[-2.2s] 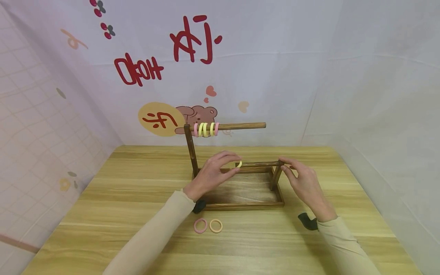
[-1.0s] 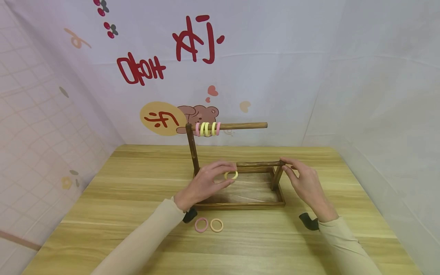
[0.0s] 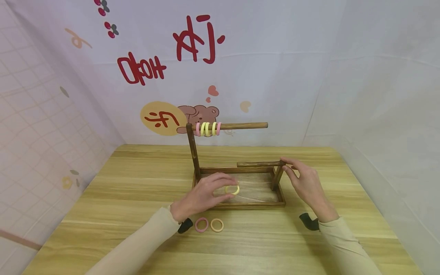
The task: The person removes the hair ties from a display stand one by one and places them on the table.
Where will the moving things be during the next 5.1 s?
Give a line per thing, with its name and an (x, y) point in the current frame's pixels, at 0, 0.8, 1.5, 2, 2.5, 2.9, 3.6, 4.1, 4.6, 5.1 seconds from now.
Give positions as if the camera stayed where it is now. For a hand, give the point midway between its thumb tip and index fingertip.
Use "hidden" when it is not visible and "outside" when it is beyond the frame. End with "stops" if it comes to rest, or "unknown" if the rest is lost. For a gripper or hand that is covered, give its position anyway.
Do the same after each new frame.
yellow hair tie: (232, 189) (233, 205) (232, 220) (233, 224) stops
left hand: (236, 193) (236, 210) (237, 224) (238, 227) (239, 229) (233, 214) (202, 149) (191, 132) (191, 133) (189, 128)
right hand: (284, 165) (285, 165) (285, 165) (284, 165) (284, 165) (285, 165) (285, 165) (285, 164) (273, 150) (243, 137)

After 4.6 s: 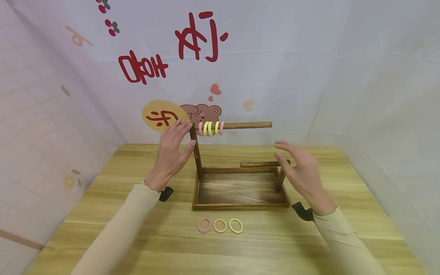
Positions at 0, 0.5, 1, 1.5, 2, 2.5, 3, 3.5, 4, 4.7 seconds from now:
pink hair tie: (221, 128) (221, 128) (221, 128) (221, 128) (221, 128) (222, 129) (224, 128) (225, 128) (228, 128) (232, 128)
right hand: (277, 150) (247, 137) (227, 129) (221, 129) (220, 129) (221, 127) (223, 126) (224, 125) (227, 126) (231, 126)

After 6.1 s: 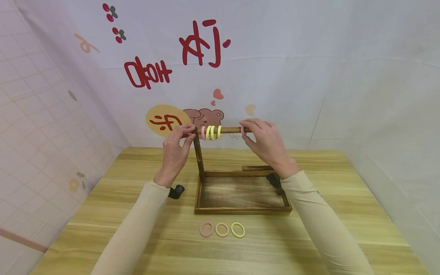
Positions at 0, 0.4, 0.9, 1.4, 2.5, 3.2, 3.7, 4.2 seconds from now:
pink hair tie: (243, 131) (244, 131) (246, 131) (248, 131) (254, 131) (258, 130) (261, 130) (264, 130)
right hand: (242, 129) (244, 129) (246, 129) (248, 129) (254, 129) (258, 129) (260, 129) (263, 129)

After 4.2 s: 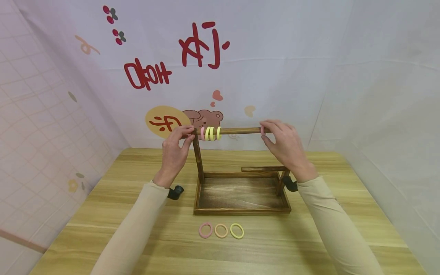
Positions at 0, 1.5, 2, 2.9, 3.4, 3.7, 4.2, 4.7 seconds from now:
pink hair tie: (263, 131) (278, 133) (276, 150) (262, 202) (256, 214) (253, 221) (251, 225) (249, 229)
right hand: (262, 130) (278, 132) (279, 152) (260, 204) (255, 217) (253, 224) (248, 228) (247, 231)

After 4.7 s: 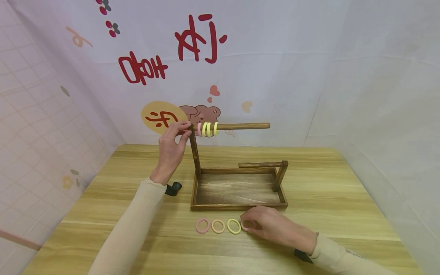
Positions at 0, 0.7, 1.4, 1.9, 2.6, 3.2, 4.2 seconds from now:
right hand: (244, 227) (245, 223) (241, 189) (235, 166) (225, 144) (220, 135) (216, 132)

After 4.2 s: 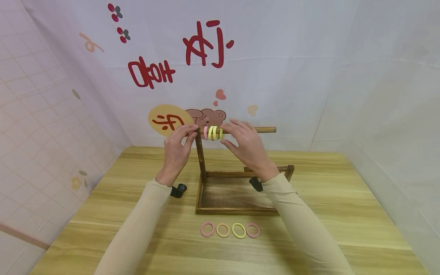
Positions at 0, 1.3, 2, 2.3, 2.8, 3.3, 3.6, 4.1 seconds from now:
yellow hair tie: (221, 133) (220, 133) (222, 132) (224, 132) (226, 132) (229, 132) stops
right hand: (222, 135) (220, 133) (223, 132) (224, 132) (226, 132) (229, 132) stops

